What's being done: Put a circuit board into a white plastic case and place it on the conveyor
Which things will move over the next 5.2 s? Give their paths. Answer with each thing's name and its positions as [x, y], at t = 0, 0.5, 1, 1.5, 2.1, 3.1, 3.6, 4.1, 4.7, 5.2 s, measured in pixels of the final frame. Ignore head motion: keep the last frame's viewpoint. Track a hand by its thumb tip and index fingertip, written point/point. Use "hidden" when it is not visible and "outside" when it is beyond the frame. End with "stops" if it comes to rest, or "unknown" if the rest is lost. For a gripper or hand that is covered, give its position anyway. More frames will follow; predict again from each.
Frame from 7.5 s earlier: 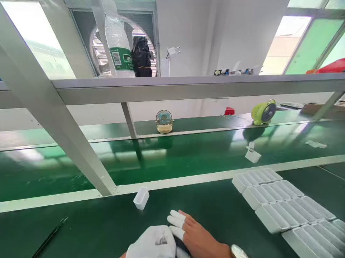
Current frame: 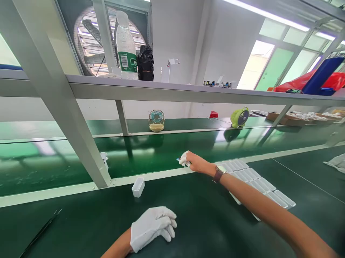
small circuit board with white cap: [182, 161] [182, 197] [183, 195] [184, 197] [171, 206] [169, 211] [169, 211] [169, 214] hidden hidden
white plastic case: [138, 188] [138, 188] [140, 187] [148, 193] [161, 208] [161, 214] [161, 215] [165, 216] [168, 214] [167, 213]
left hand: [173, 219]/[176, 220] [175, 225]/[177, 225] [142, 185]/[128, 172] [153, 205]/[151, 186] [159, 221]/[162, 194] [162, 222]/[167, 197] [163, 222]/[167, 198] [169, 224]/[169, 206] [163, 219]/[162, 195] [161, 216]/[163, 199]
right hand: [190, 164]/[182, 165] [198, 203]/[192, 212] [188, 206]/[187, 198] [191, 205]/[185, 191] [184, 212]/[176, 198] [183, 219]/[174, 204] [182, 219]/[173, 204] [176, 224]/[170, 205] [177, 222]/[172, 203] [175, 225]/[165, 216]

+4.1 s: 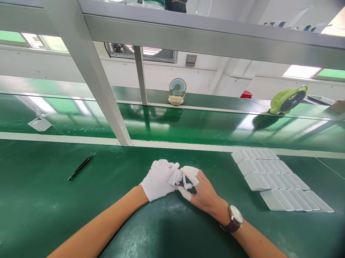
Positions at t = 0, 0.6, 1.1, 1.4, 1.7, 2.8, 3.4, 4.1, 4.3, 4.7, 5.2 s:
white plastic case: [174, 178] [177, 177] [176, 175] [178, 176] [178, 177] [171, 173] [174, 175] [182, 174] [182, 173] [180, 173] [175, 170]
left hand: [176, 184]/[179, 171] [172, 180]/[174, 161] [171, 177]/[175, 164] [171, 177]/[169, 174] [171, 176]/[173, 168] [171, 179]/[172, 158] [168, 175]/[173, 159] [176, 176]/[176, 163] [175, 176]/[176, 163] [174, 175]/[177, 162] [162, 166]/[167, 155]
right hand: [183, 186]/[181, 170] [184, 185]/[182, 169] [182, 187]/[174, 178] [184, 186]/[176, 177] [183, 186]/[175, 178] [179, 185]/[171, 177] [179, 184]/[173, 173] [186, 167]/[178, 172] [186, 167]/[178, 172] [187, 167]/[180, 168] [182, 178]/[175, 170]

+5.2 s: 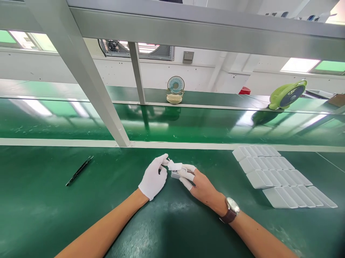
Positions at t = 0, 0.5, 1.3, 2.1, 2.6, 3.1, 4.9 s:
white plastic case: [176, 171] [175, 173] [180, 176] [178, 180] [176, 174] [193, 173] [189, 131]
left hand: [162, 168]/[167, 156] [161, 168]/[167, 156] [180, 185]/[181, 167] [186, 191]/[186, 185] [178, 180]/[173, 159] [177, 182]/[176, 163] [206, 152]/[201, 149]
right hand: [184, 179]/[176, 171] [185, 181]/[177, 174] [185, 173]/[178, 180] [185, 174]/[176, 178] [184, 182]/[177, 173] [186, 186]/[179, 176] [188, 175]/[188, 171]

